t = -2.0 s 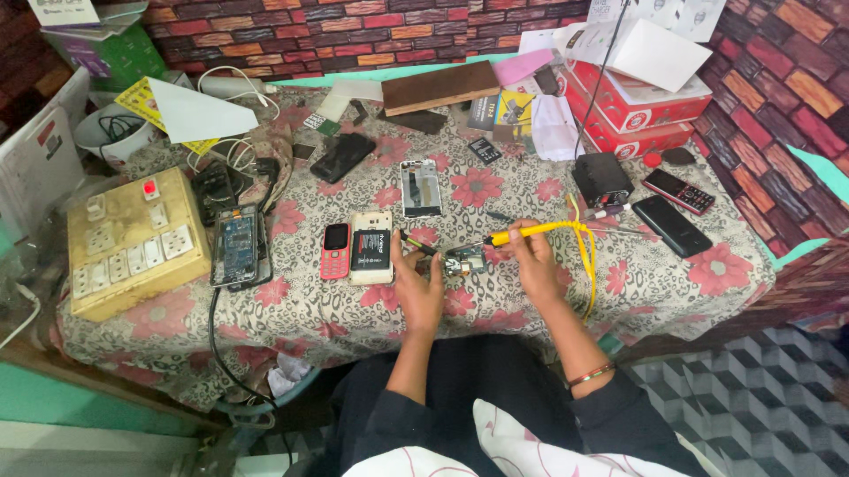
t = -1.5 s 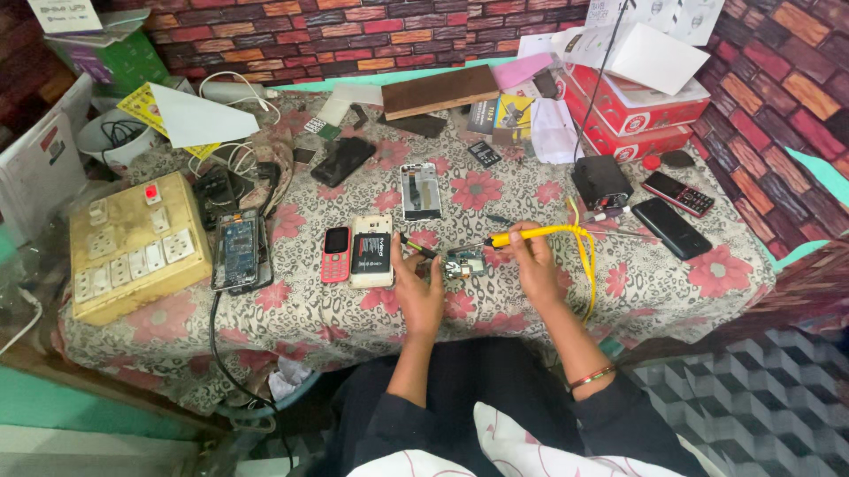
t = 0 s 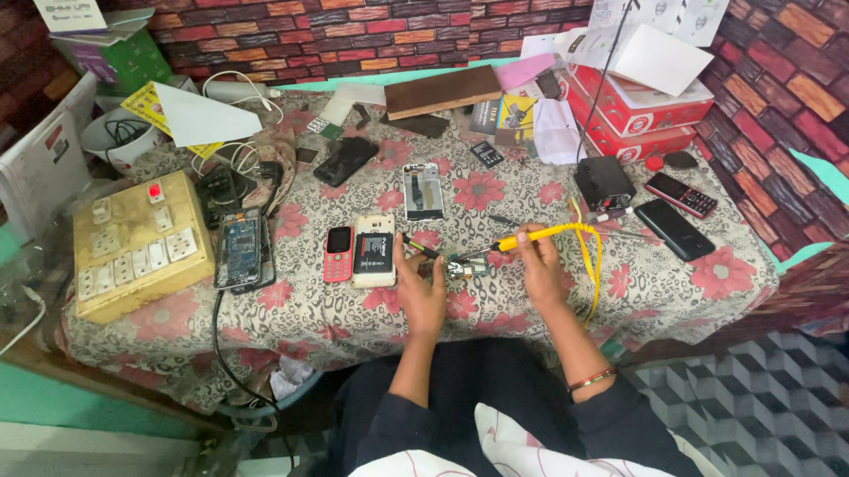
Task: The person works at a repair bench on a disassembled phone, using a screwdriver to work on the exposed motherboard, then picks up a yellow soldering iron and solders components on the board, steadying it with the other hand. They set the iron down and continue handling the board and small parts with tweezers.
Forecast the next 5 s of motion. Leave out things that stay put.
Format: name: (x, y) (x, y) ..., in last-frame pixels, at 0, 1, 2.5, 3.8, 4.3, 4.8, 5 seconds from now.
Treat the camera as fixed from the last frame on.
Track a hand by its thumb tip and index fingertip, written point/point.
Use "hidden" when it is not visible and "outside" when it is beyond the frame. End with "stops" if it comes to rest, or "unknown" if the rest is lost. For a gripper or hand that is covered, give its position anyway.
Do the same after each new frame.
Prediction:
yellow soldering iron: (523, 240) (529, 239) (549, 243) (536, 241) (535, 241) (539, 242) (546, 243)
right hand: (522, 235)/(516, 233) (532, 233)/(528, 231) (556, 234)/(555, 230) (542, 233)/(540, 232) (540, 233)/(536, 233) (546, 233)/(543, 232) (552, 233)/(550, 231)

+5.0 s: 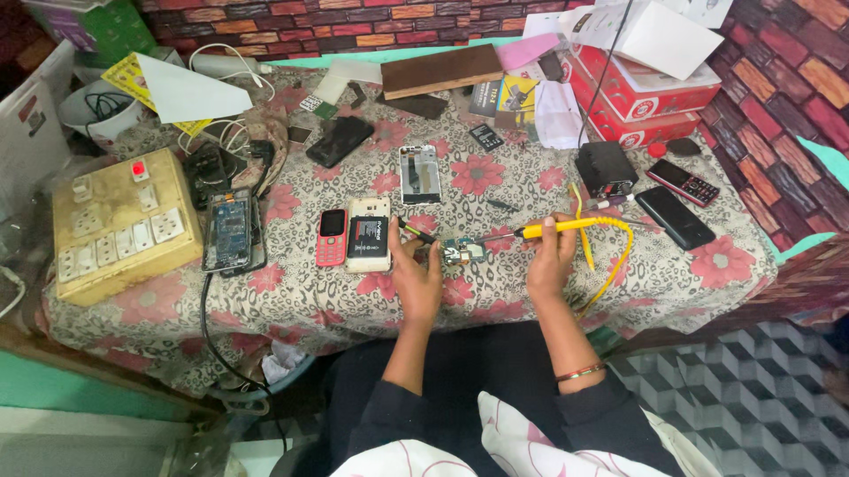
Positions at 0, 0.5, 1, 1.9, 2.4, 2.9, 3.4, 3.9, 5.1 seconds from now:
right hand: (551, 220)/(548, 218) (551, 221)/(549, 219) (556, 223)/(553, 222) (562, 221)/(561, 219) (563, 224)/(562, 223) (561, 223)/(558, 222) (556, 224)/(554, 221) (545, 222)/(543, 221) (534, 220)/(529, 222)

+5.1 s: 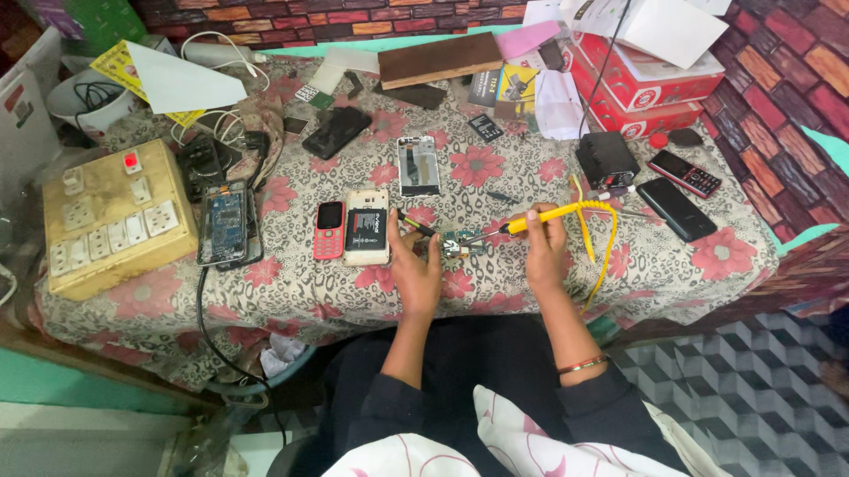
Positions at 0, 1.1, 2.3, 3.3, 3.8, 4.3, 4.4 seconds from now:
right hand: (534, 212)/(529, 214) (524, 213)/(520, 213) (517, 216)/(512, 214) (521, 216)/(516, 218) (529, 214)/(524, 217) stops

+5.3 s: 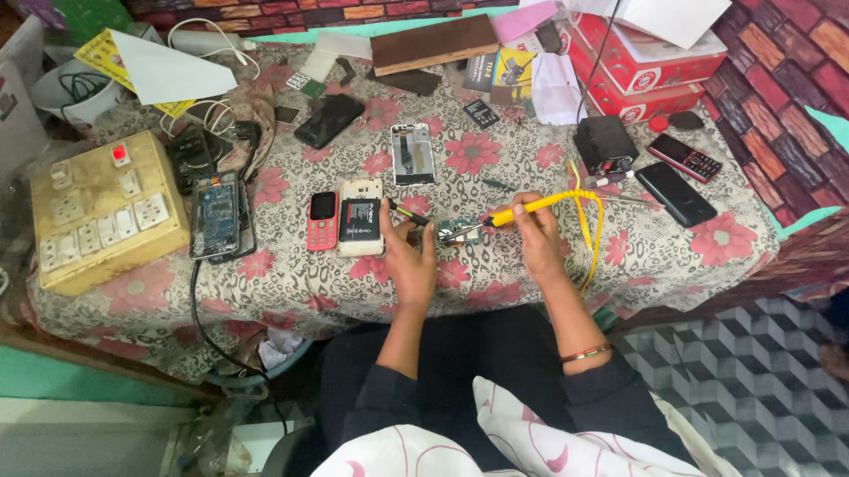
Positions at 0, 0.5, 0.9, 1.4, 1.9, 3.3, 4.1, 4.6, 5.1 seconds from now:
yellow soldering iron: (515, 213) (511, 213) (512, 213) (535, 211) (532, 210) (523, 208) (538, 209) (534, 208) (546, 209)
right hand: (517, 206)/(511, 206) (512, 208)/(507, 208) (516, 208)/(509, 208) (543, 200)/(540, 200) (538, 199)/(535, 200) (526, 200)/(521, 203) (547, 199)/(545, 197) (542, 199)/(537, 199) (556, 200)/(553, 198)

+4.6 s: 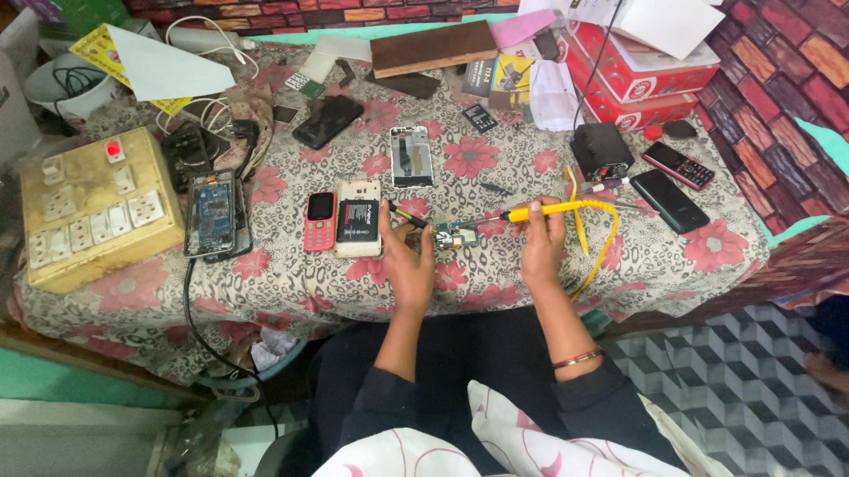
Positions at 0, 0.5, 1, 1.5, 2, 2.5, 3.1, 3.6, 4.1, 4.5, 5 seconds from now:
yellow soldering iron: (529, 213) (542, 214) (541, 215) (533, 219) (534, 212) (702, 190) (653, 162) stops
right hand: (538, 204)/(533, 204) (552, 205)/(549, 203) (552, 205)/(550, 203) (542, 206)/(538, 209) (539, 204)/(535, 203) (711, 174)/(711, 172) (643, 148)/(652, 143) (624, 172)/(640, 164) (601, 220)/(600, 204) (591, 213)/(582, 183) (593, 206)/(602, 189)

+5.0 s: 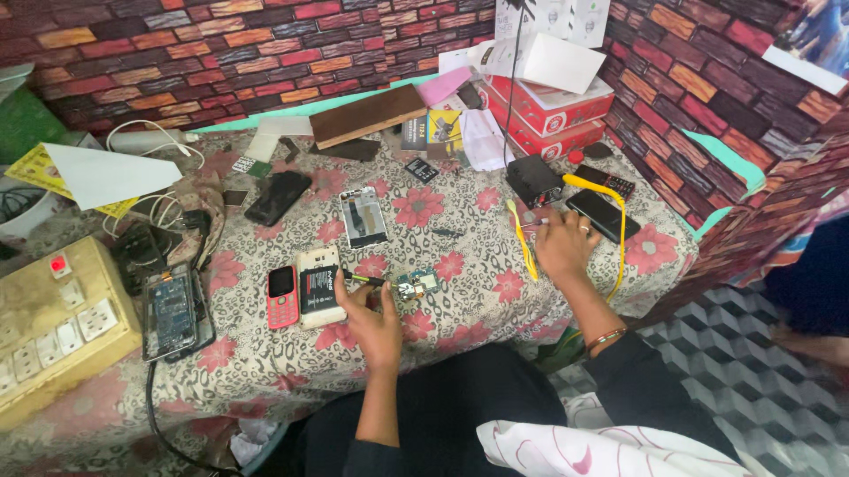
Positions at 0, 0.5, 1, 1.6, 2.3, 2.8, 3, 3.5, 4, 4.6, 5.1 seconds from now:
black and green screwdriver: (365, 280) (365, 277) (366, 277) (369, 276) (370, 276) (372, 275) (370, 275) (371, 275) (366, 278) (430, 230) (448, 230)
small purple screwdriver with white cap: (552, 219) (559, 219) (532, 221) (490, 225) (493, 226) (465, 232) (463, 234) (461, 234) (458, 230) (439, 225) (416, 221)
left hand: (388, 287)/(335, 273) (388, 285)/(336, 271) (389, 285)/(338, 270) (390, 285)/(340, 269) (393, 283)/(342, 269) (394, 284)/(343, 271) (392, 284)/(342, 270) (392, 284)/(342, 269) (388, 285)/(338, 271) (439, 236)/(441, 232) (424, 241)/(422, 229)
right hand: (543, 227)/(547, 210) (546, 230)/(550, 214) (534, 203)/(522, 199) (478, 238)/(481, 209) (483, 239)/(505, 208) (446, 247)/(476, 218) (446, 249)/(475, 218) (448, 248)/(475, 218) (448, 245)/(471, 213) (441, 241)/(438, 229) (440, 251)/(471, 205)

